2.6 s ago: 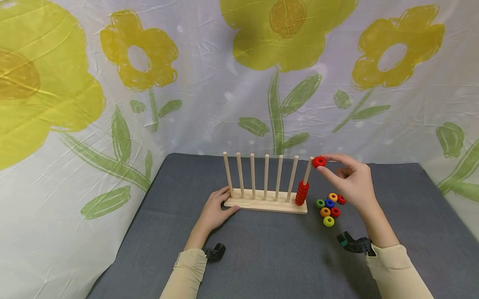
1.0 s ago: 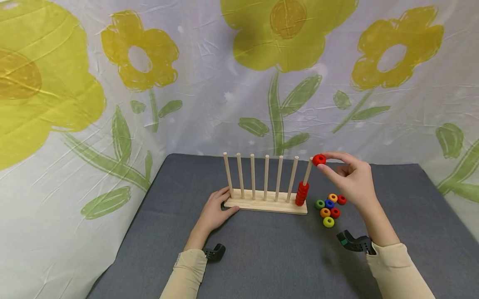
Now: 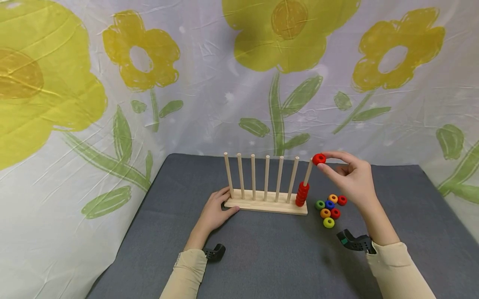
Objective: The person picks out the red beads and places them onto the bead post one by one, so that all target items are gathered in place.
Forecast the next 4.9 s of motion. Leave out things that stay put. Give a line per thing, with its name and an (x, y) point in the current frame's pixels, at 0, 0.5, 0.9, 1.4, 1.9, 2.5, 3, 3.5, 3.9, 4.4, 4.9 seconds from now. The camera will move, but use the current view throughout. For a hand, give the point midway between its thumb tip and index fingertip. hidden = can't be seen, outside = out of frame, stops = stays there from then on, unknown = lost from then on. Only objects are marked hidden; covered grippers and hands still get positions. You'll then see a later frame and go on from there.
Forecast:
red wooden bead: (319, 159) (317, 158) (317, 158) (316, 158) (315, 157) (312, 159) (312, 161) (305, 182) stops
right hand: (313, 161) (312, 160) (311, 159) (309, 159) (307, 158) (305, 159) (305, 162) (306, 162) (307, 164) (311, 171) (312, 180)

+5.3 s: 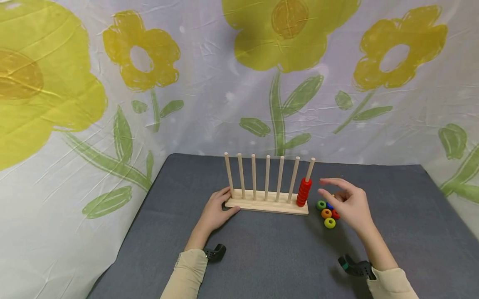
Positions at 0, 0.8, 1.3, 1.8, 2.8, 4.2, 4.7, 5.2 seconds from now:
right hand: (312, 186) (318, 189) (327, 188) (342, 189) (342, 195) (337, 199) stops

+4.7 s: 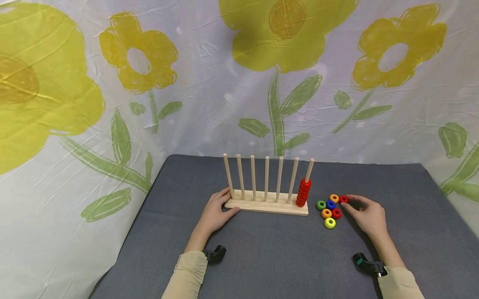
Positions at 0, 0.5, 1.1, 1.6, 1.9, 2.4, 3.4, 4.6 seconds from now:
red wooden bead: (344, 200) (344, 199) (344, 199) (347, 196) (347, 193) (346, 189) (347, 185) (341, 185)
right hand: (337, 199) (337, 199) (337, 198) (340, 195) (339, 193) (339, 189) (339, 186) (334, 186)

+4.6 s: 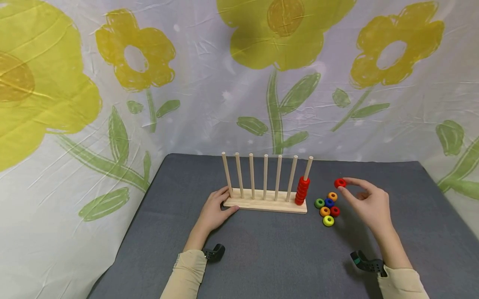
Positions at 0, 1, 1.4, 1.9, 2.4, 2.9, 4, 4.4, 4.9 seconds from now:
red wooden bead: (340, 183) (325, 187) (322, 188) (321, 187) (321, 187) (320, 185) (318, 179) (318, 177) (319, 174)
right hand: (333, 184) (319, 188) (315, 188) (314, 188) (314, 188) (313, 186) (312, 180) (312, 179) (312, 176)

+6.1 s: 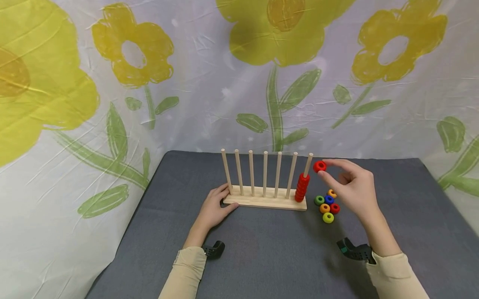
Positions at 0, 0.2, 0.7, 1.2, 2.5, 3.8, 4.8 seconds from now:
red wooden bead: (320, 167) (320, 166) (318, 164) (317, 162) (316, 153) (311, 156) (305, 172)
right hand: (313, 168) (313, 168) (312, 166) (311, 164) (310, 155) (305, 157) (305, 160)

